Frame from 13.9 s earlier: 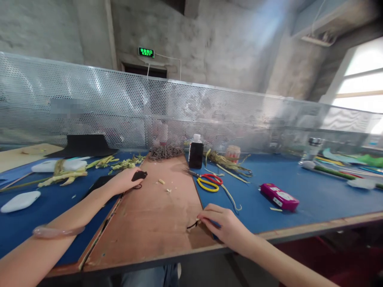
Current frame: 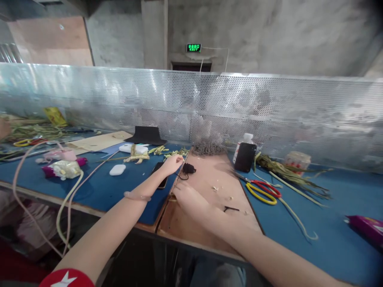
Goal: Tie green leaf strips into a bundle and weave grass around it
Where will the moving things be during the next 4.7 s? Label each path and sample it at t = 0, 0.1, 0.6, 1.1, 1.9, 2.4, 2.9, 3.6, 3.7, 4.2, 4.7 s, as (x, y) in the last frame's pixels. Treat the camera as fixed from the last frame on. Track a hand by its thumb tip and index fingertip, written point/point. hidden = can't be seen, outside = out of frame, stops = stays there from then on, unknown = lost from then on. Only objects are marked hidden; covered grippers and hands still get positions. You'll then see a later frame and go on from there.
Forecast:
curly pale fiber scrap: hidden hidden hidden hidden hidden hidden (248, 246) (248, 243) (248, 243) (247, 263) hidden
right hand: (181, 196)/(178, 199) (174, 212)/(172, 213) (173, 208)/(172, 212) (139, 261)/(140, 258) (219, 173)/(214, 176) (224, 198)/(216, 202) outside/(274, 281) (232, 193)/(225, 196) (236, 201)/(228, 203) (289, 284)/(267, 272) (284, 244)/(261, 233)

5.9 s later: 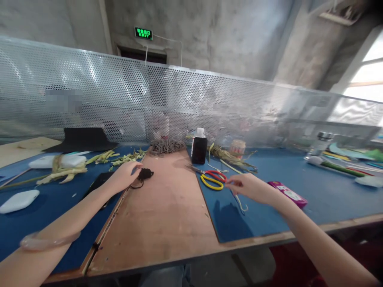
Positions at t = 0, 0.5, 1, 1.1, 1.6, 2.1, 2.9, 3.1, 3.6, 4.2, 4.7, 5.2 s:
wide pale green leaf: hidden hidden hidden hidden hidden hidden (165, 157) (171, 174) (165, 194) (153, 213) (165, 166) (169, 163)
thin leaf strip with curled tip: (236, 199) (242, 185) (248, 169) (233, 178) stops
left hand: (141, 170)/(143, 166) (144, 171)/(146, 169) (146, 172)/(147, 169) (146, 172)/(147, 169) (146, 172)/(147, 168) (145, 171)/(147, 169) (163, 155)/(166, 155) (165, 155)/(164, 163) (169, 170)/(164, 180) (173, 192)/(162, 196) (161, 160)/(179, 181) (177, 177)/(181, 179)

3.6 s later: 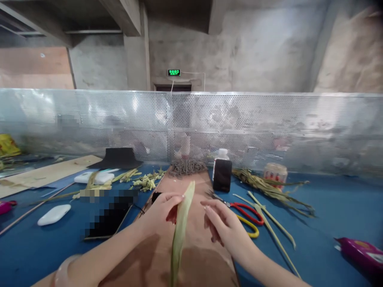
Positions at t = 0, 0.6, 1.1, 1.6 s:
wide pale green leaf: (181, 227) (166, 251) (183, 191) (187, 187)
left hand: (185, 199)/(178, 212) (188, 231)/(174, 234) (176, 187)/(196, 217) (194, 211)/(199, 214)
right hand: (206, 209)/(200, 209) (199, 233)/(200, 237) (208, 209)/(210, 225) (204, 209)/(203, 224)

